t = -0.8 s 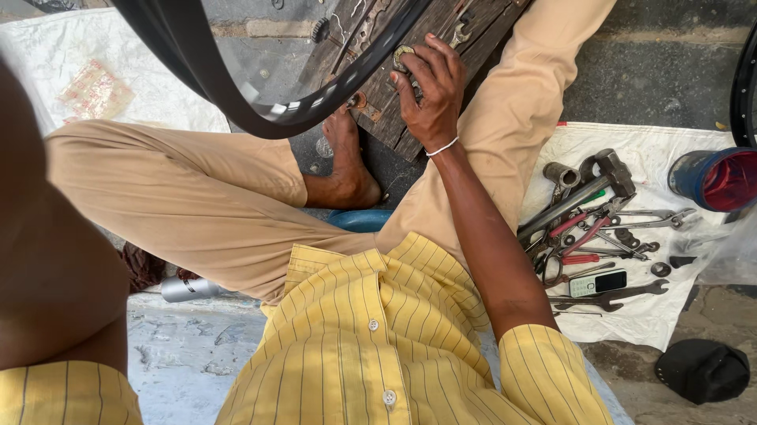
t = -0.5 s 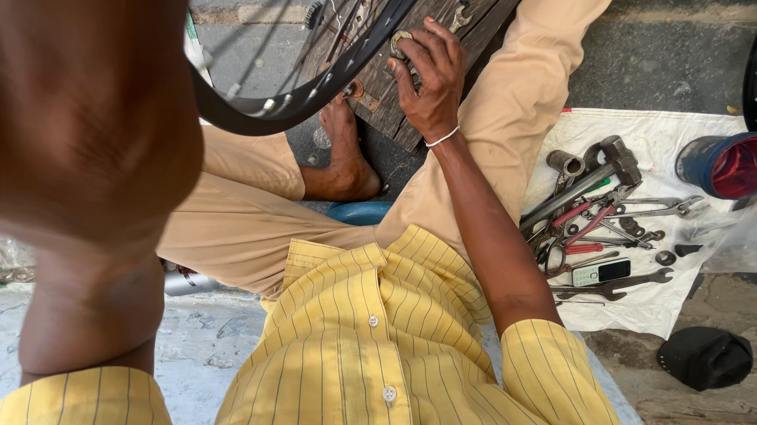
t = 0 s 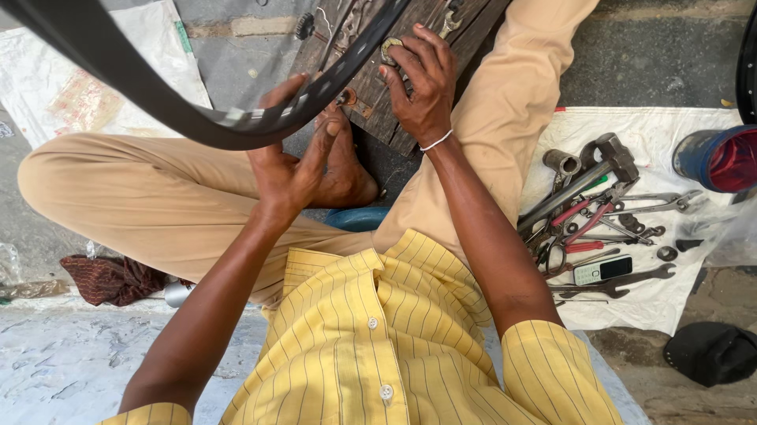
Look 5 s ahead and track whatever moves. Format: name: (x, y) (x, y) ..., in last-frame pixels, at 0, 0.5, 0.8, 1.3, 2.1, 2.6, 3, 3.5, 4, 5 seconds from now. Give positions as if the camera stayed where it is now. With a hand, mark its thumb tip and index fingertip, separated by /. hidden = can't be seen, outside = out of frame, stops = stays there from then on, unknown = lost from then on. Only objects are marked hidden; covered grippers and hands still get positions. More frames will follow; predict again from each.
black spoked bicycle wheel: (242, 59) (241, 56) (283, 61) (264, 63) (283, 21) outside outside outside hidden outside
small round metal spoke key: (392, 51) (390, 54) (397, 55) (393, 46) (396, 57) (244, 103) (231, 32) hidden hidden (424, 108)
left hand: (333, 125)/(296, 83) (284, 118)/(270, 101) (146, 107)/(119, 86) (191, 109)/(152, 94) (330, 113)/(312, 84) (266, 192)/(63, 30) unknown
right hand: (385, 68)/(391, 52) (384, 69)/(390, 54) (389, 69)/(396, 52) (385, 66)/(392, 49) (385, 70)/(393, 54) (234, 114)/(186, 29) (213, 83)/outside (159, 181)/(235, 16) unknown

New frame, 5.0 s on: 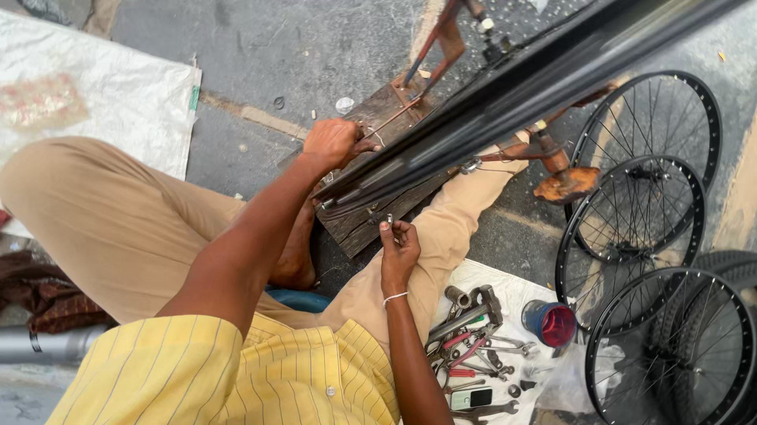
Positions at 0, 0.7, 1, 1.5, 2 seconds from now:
left hand: (372, 147)/(349, 144) (380, 151)/(352, 148) (380, 150)/(354, 146) (385, 145)/(359, 142) (359, 112)/(349, 98)
right hand: (382, 224)/(388, 225) (381, 223)/(387, 224) (393, 208)/(398, 199) (399, 186)/(404, 190) (392, 187)/(398, 176)

